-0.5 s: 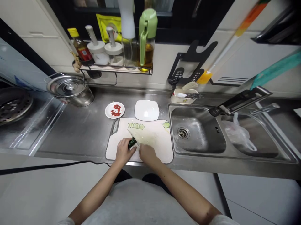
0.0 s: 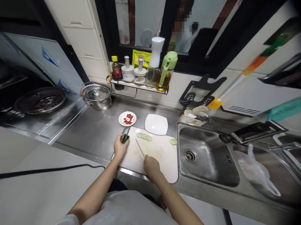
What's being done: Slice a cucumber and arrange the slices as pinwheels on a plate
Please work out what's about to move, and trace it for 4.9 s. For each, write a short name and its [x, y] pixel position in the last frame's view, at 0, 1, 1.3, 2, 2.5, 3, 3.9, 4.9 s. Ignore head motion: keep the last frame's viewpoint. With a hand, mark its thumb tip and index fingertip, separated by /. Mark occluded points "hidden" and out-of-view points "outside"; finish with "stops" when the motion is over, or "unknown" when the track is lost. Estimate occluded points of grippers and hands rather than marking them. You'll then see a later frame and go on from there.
kitchen knife with black handle: [142, 153] [153, 162] [157, 163] [160, 163] [150, 163] [149, 164] [148, 162] [156, 168]
thin cucumber slice: hidden [144, 154] [148, 158] [139, 150] [139, 151] [139, 151] [139, 150] [130, 149]
left hand: [128, 140]/[125, 135] [139, 145]/[141, 142] [149, 157]/[148, 156] [137, 149]/[138, 148] [136, 150]/[137, 147] [136, 150]/[137, 147] [136, 150]/[137, 147] [127, 148]/[129, 146]
right hand: [148, 161]/[146, 161] [156, 163]/[153, 156] [160, 165]/[155, 157] [164, 170]/[164, 168] [155, 169]/[154, 169] [153, 169]/[153, 169] [154, 169]/[152, 167] [161, 175]/[161, 177]

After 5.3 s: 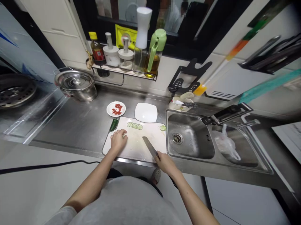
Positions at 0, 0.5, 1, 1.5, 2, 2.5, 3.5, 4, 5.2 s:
kitchen knife with black handle: [153, 151] [157, 152] [157, 151] [154, 151] [144, 152] [143, 152] [142, 150] [143, 151] [151, 154]
thin cucumber slice: [140, 128] [140, 128] [141, 126] [135, 137] [132, 139] [132, 140] [132, 139] [132, 140] [128, 139]
left hand: [125, 135]/[126, 132] [140, 126]/[142, 125] [140, 125]/[142, 126] [135, 136]/[136, 135] [129, 137]/[131, 135] [129, 138]/[131, 137] [129, 138]/[131, 137] [130, 139]/[131, 137] [128, 138]/[128, 137]
right hand: [156, 156]/[156, 157] [161, 158]/[160, 159] [161, 157]/[160, 159] [157, 157]/[157, 158] [148, 157]/[148, 157] [147, 157]/[147, 158] [147, 156]/[145, 155] [148, 157]/[146, 156] [155, 160]/[155, 161]

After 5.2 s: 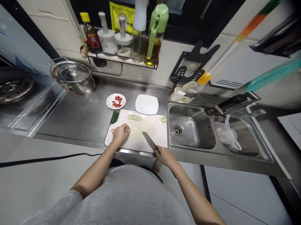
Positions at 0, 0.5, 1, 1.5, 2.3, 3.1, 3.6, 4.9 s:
kitchen knife with black handle: [152, 145] [152, 144] [154, 142] [156, 143] [155, 144] [146, 143] [144, 140] [144, 139]
thin cucumber slice: [129, 131] [123, 131] hidden hidden hidden hidden hidden hidden
thin cucumber slice: [140, 119] [140, 119] [140, 119] [141, 118] [138, 130] stops
left hand: [129, 130]/[129, 129] [120, 130]/[121, 129] [133, 123]/[134, 120] [140, 117]/[142, 117] [136, 128]/[137, 127] [133, 128]/[135, 128] stops
right hand: [156, 150]/[156, 151] [155, 148]/[155, 150] [157, 147]/[157, 148] [160, 148]/[159, 149] [157, 148]/[157, 149] [150, 148]/[149, 148] [149, 146]/[148, 146] [149, 146]/[148, 146]

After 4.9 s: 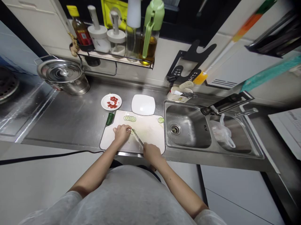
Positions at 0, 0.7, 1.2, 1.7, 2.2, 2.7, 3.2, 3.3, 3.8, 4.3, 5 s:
kitchen knife with black handle: [141, 141] [140, 143] [142, 144] [152, 146] [151, 144] [151, 143] [154, 143] [153, 143] [154, 143] [150, 143] [141, 144]
thin cucumber slice: [133, 131] [133, 132] [133, 131] [133, 131] [121, 132] hidden hidden hidden hidden hidden hidden
thin cucumber slice: [134, 119] [134, 119] [134, 119] [134, 119] [134, 119] [134, 119] [134, 119] [134, 119] [134, 119] [132, 131] [132, 132]
left hand: [130, 130]/[132, 129] [129, 130]/[131, 129] [130, 130]/[131, 129] [130, 131]/[131, 131] [118, 131]/[119, 131] [128, 122]/[129, 120] [133, 118]/[134, 118] [133, 118]/[133, 118] [133, 117]/[134, 118] [131, 129]/[132, 128] [128, 131]/[130, 129]
right hand: [145, 148]/[144, 148] [146, 150]/[143, 148] [148, 153]/[146, 152] [155, 151]/[154, 153] [154, 149]/[153, 151] [156, 148]/[154, 149] [157, 148]/[156, 150] [156, 148]/[155, 150] [156, 148]/[155, 150] [153, 148]/[153, 150] [145, 149]/[145, 150]

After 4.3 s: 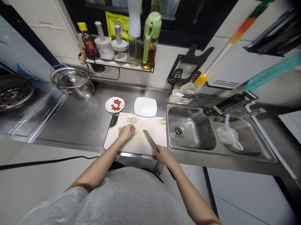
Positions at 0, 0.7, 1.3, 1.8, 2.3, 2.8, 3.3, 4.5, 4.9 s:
kitchen knife with black handle: [153, 144] [143, 145] [142, 144] [141, 143] [141, 144] [143, 146] [144, 147] [142, 144] [142, 142]
right hand: [156, 149]/[155, 151] [148, 150]/[147, 151] [146, 151]/[145, 151] [146, 150]/[144, 150] [146, 151]/[145, 149] [149, 154]/[147, 153] [149, 153]/[148, 153] [148, 149]/[147, 149] [148, 148]/[147, 148]

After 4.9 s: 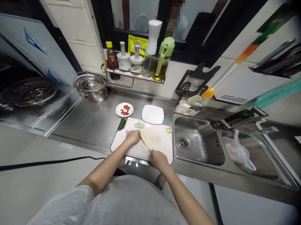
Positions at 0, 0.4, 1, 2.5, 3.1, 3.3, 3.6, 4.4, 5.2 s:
kitchen knife with black handle: [148, 148] [149, 149] [153, 152] [155, 150] [158, 149] [158, 149] stops
thin cucumber slice: [140, 137] [141, 138] [129, 139] [129, 137] hidden hidden hidden [129, 138] [129, 138]
left hand: [138, 137]/[140, 136] [138, 139]/[139, 136] [129, 140]/[130, 137] [128, 134]/[130, 135] [142, 126]/[142, 124] [142, 125]/[143, 125] [138, 124]/[137, 121] [123, 126]/[122, 121] [122, 125]/[120, 121]
right hand: [153, 155]/[152, 155] [154, 156]/[153, 157] [157, 159]/[157, 161] [159, 156]/[158, 158] [161, 155]/[160, 157] [161, 155]/[161, 157] [161, 154]/[161, 157] stops

